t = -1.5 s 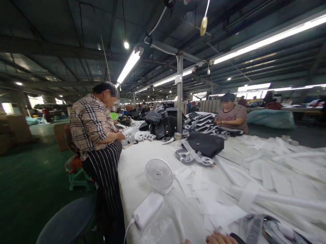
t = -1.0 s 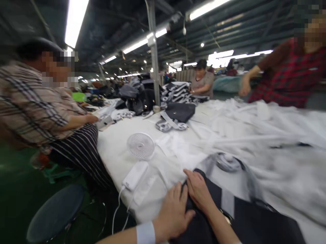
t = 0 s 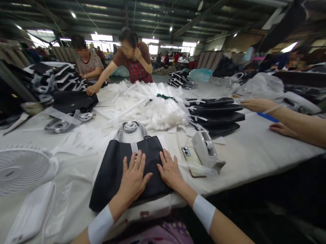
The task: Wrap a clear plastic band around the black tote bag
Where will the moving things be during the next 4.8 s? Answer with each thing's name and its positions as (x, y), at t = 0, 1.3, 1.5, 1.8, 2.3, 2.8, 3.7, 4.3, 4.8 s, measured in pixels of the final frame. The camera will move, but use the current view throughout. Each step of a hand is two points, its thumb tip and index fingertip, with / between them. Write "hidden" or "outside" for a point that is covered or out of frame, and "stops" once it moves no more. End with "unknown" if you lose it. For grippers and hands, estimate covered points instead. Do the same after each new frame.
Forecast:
clear plastic band: (196, 169) (196, 169) (193, 170) (196, 165) (196, 142) (200, 146) (178, 141) stops
white foam strip: hidden (85, 168) (85, 168) (85, 168) (85, 168) (85, 168) (85, 168) (85, 168) (89, 153)
left hand: (146, 171)/(143, 156) (167, 173)/(161, 156) (167, 173)/(161, 156) (167, 174)/(161, 156) (167, 174)/(161, 156) (166, 173)/(161, 156) (165, 170)/(158, 153) (82, 167)/(76, 162) (92, 170)/(90, 163)
right hand: (159, 165)/(160, 152) (170, 154)/(167, 153) (180, 167)/(179, 171) (181, 154)/(181, 157) (179, 146)/(180, 152) (184, 150)/(183, 153) (159, 154)/(163, 153) unknown

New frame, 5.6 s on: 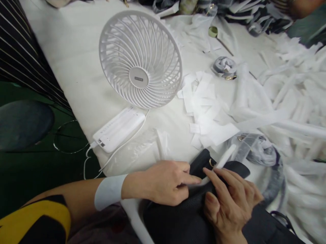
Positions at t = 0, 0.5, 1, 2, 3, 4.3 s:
black tote bag: (224, 217) (231, 238) outside outside outside outside
white foam strip: (215, 169) (182, 187) (179, 187) hidden hidden hidden
left hand: (186, 185)/(199, 186) (176, 173)/(189, 175) (169, 168)/(171, 174) (200, 208)/(217, 188) (191, 201)/(182, 158) (187, 198)/(180, 170)
right hand: (208, 189)/(206, 168) (204, 173)/(195, 173) (200, 172)/(190, 174) (209, 186)/(208, 171) outside outside

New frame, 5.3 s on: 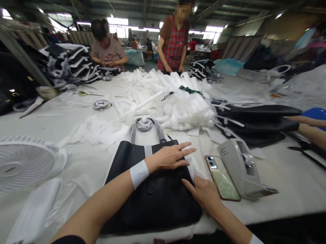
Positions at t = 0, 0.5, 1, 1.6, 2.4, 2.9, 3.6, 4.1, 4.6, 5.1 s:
clear plastic band: (196, 150) (196, 150) (194, 156) (202, 174) (220, 161) (215, 156) (207, 147) (145, 170) (159, 174) (164, 182)
left hand: (188, 164)/(193, 152) (188, 163)/(180, 158) (188, 158)/(181, 155) (189, 167)/(183, 163) (189, 166)/(185, 166) (190, 166)/(187, 166) (188, 165)/(185, 165) (186, 161)/(188, 157) (182, 154)/(188, 154) (146, 161)/(148, 157)
right hand: (183, 179)/(191, 181) (190, 157)/(190, 163) (185, 163)/(183, 168) (196, 191)/(202, 199) (221, 162)/(221, 168) unknown

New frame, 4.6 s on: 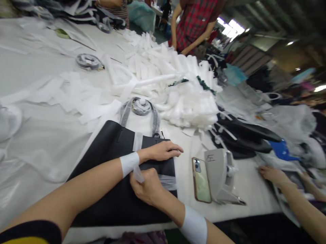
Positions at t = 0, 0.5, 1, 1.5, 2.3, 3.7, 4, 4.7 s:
clear plastic band: (158, 180) (157, 180) (159, 179) (152, 180) (151, 180) (135, 179) (137, 178) (139, 179)
left hand: (181, 154)/(185, 154) (142, 155)/(144, 151) (123, 178)/(129, 163) (123, 167)/(116, 167) (62, 152)/(66, 160) (149, 179)/(161, 166) (143, 173)/(151, 160) (141, 172)/(155, 161)
right hand: (135, 176)/(138, 185) (134, 173)/(137, 182) (128, 168)/(136, 179) (130, 172)/(133, 176) (124, 173)/(124, 164) unknown

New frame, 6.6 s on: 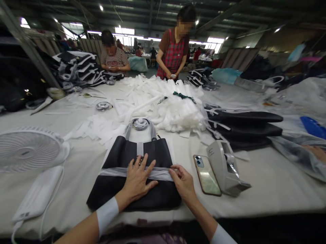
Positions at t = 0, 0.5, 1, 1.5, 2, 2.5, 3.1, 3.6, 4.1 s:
piece of clear tape: hidden hidden hidden hidden (236, 171) (246, 203) (225, 197) (167, 172) (166, 172)
left hand: (155, 180)/(156, 162) (165, 191)/(167, 173) (172, 194)/(170, 171) (170, 193)/(172, 174) (172, 193)/(174, 175) (170, 193)/(173, 175) (173, 194)/(174, 174) stops

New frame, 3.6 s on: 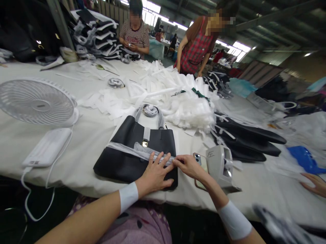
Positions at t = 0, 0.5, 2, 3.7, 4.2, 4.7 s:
black tote bag: (140, 155) (140, 155) (140, 155) (140, 155) (147, 152) (143, 167)
clear plastic band: (140, 153) (140, 152) (142, 153) (148, 152) (151, 153) (148, 161)
left hand: (173, 180)/(175, 163) (173, 179)/(176, 163) (173, 178)/(174, 159) (158, 159)/(164, 146) (126, 136)/(119, 127) (117, 148)/(110, 143)
right hand: (173, 160)/(176, 167) (172, 160)/(177, 164) (176, 159)/(185, 165) unknown

